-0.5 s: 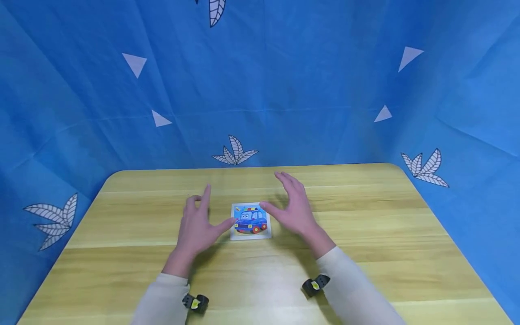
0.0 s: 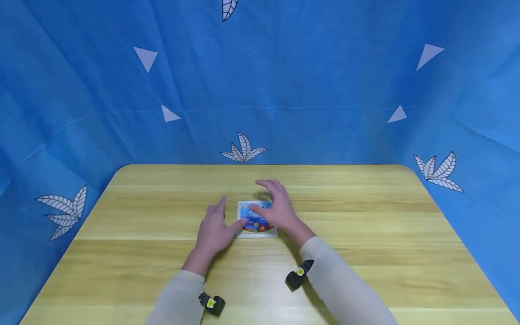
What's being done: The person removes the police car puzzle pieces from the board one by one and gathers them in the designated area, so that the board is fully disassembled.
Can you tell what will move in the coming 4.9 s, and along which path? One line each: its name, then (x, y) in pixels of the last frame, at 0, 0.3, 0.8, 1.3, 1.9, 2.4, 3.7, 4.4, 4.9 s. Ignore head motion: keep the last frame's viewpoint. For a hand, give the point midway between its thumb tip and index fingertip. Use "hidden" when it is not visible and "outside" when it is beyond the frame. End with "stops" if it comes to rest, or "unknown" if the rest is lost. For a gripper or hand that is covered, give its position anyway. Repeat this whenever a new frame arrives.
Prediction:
left hand: (236, 207) (239, 212) (243, 214) stops
right hand: (254, 193) (248, 200) (245, 207) stops

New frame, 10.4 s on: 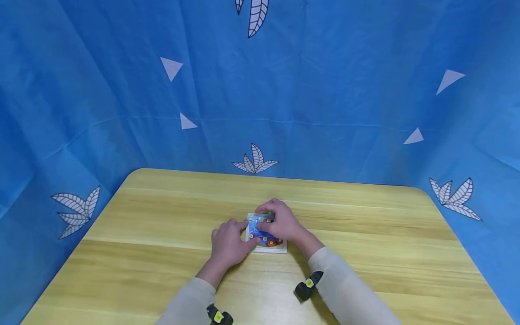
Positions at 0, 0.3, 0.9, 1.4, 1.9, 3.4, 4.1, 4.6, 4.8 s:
light blue corner puzzle piece with emblem: (253, 220) (255, 220) (255, 220) (268, 220) (288, 216) (299, 217) stops
right hand: (259, 218) (258, 221) (259, 219) (273, 217) (293, 215) (302, 215) (279, 222) (264, 222) (262, 223)

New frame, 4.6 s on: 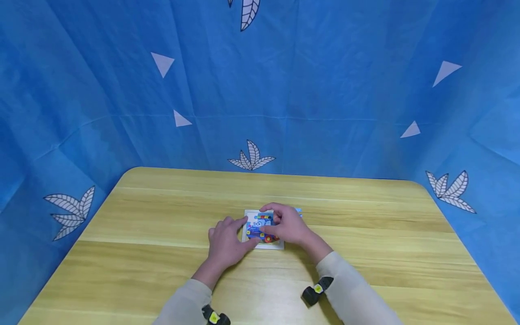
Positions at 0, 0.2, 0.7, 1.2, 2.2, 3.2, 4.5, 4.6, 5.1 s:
puzzle piece with police siren lights: (264, 218) (264, 218) (264, 218) (263, 218) (263, 217) (264, 219) (284, 227) (290, 228) (313, 222)
right hand: (261, 219) (259, 220) (259, 221) (260, 223) (261, 221) (266, 221) (287, 229) (293, 229) (317, 224)

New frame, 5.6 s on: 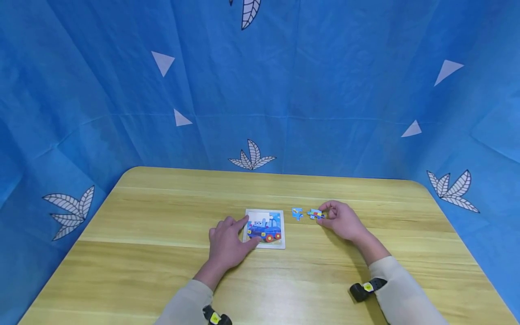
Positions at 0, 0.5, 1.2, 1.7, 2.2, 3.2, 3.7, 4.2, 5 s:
right hand: (319, 215) (318, 213) (309, 217) (289, 220) (277, 219) (278, 221) (279, 220) (276, 215) (274, 213)

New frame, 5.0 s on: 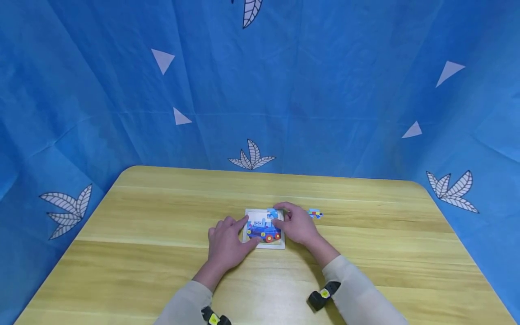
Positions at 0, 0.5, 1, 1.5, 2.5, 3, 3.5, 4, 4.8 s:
light blue corner puzzle piece: (273, 214) (273, 214) (273, 215) (273, 212) (295, 229) (317, 228) (333, 218) stops
right hand: (274, 214) (275, 214) (275, 214) (276, 212) (299, 227) (322, 226) (336, 217) (334, 213) (336, 212)

